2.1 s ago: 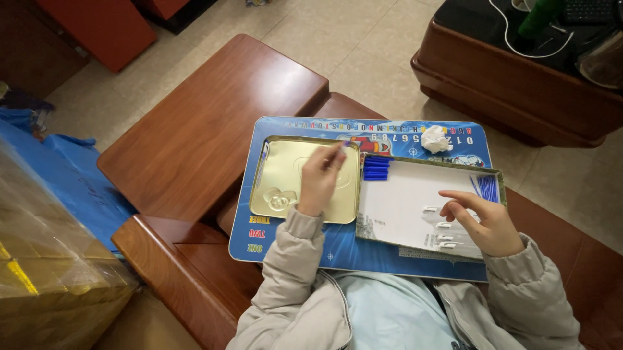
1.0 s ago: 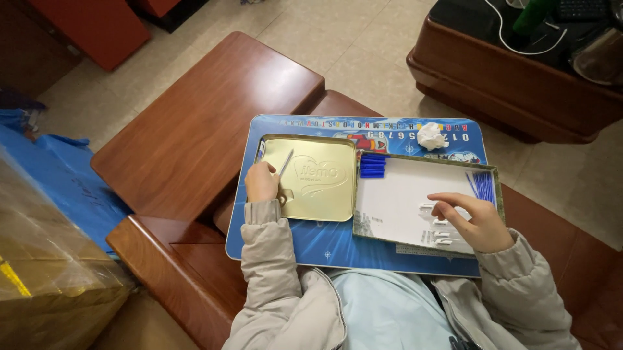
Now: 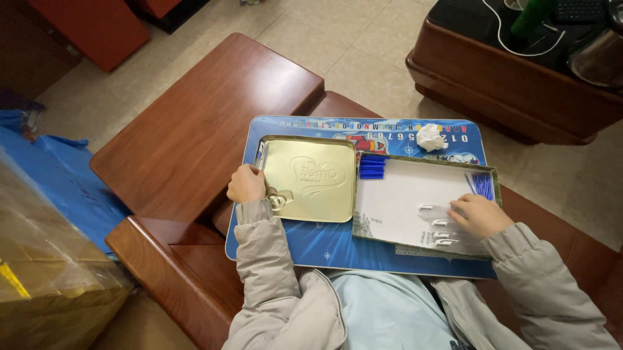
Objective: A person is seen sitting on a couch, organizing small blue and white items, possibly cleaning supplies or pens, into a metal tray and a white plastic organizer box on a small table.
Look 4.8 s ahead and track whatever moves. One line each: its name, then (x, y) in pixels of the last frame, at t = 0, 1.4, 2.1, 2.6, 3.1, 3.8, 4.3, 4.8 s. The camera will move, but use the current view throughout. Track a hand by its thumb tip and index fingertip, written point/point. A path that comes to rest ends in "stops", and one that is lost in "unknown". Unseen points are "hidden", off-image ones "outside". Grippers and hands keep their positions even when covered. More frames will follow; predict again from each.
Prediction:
clear pen barrel with white clip: hidden (454, 200) (413, 198) (362, 173) (349, 167) (343, 164) (337, 174) (337, 173)
left hand: (259, 175)/(258, 174) (260, 168)/(258, 170) (398, 206)/(407, 191) (356, 176)/(355, 167) (340, 167)/(337, 161) (334, 164)/(332, 158) stops
right hand: (450, 213)/(450, 206) (448, 204)/(447, 197) (443, 202)/(435, 188) (478, 190)/(483, 182) (479, 181)/(481, 181) (478, 182)/(481, 182) (402, 233)/(398, 225) (386, 240)/(385, 233)

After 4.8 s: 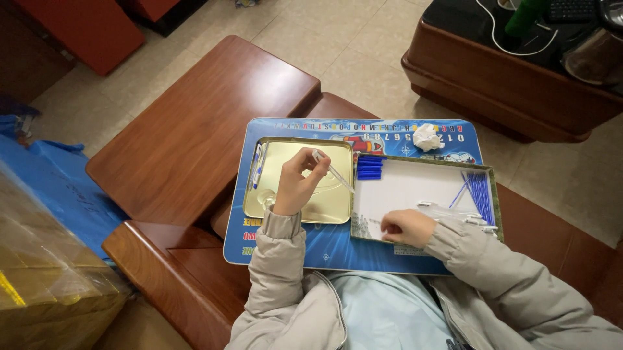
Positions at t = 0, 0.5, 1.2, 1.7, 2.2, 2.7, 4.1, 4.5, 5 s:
clear pen barrel with white clip: (334, 172) (334, 173) (336, 174) (376, 193) (373, 194) (354, 179) (352, 180) (350, 178) (364, 187)
small metal spring: hidden (372, 225) (381, 200) (393, 186) hidden hidden hidden hidden hidden
thin blue ink refill: hidden hidden hidden hidden hidden hidden hidden (473, 187) (457, 181)
left hand: (329, 160)/(325, 159) (329, 160)/(326, 159) (349, 172)/(352, 155) (385, 196)/(392, 184) (386, 195)/(391, 184) (366, 181)/(370, 169) (362, 180)/(366, 172) (362, 180)/(365, 170) (375, 188)/(385, 181)
right hand: (384, 238)/(384, 232) (372, 229)/(375, 223) (385, 204)/(384, 196) (397, 190)/(396, 184) (409, 193)/(408, 185) (458, 212)/(448, 204) (469, 205)/(469, 197) (476, 198)/(475, 193) (457, 188)/(452, 181)

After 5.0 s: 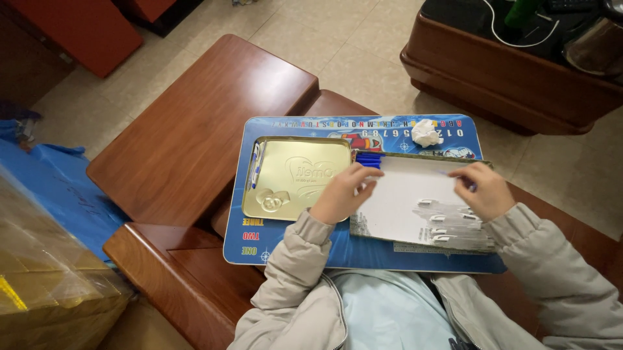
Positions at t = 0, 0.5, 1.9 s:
clear pen barrel with white clip: (361, 184) (371, 194) (346, 177)
thin blue ink refill: (456, 176) (411, 193) (350, 176)
left hand: (372, 185)/(382, 177) (389, 193)/(392, 189) (361, 175)/(362, 167)
right hand: (455, 183)/(451, 176) (432, 190)/(423, 192) (377, 185)/(373, 176)

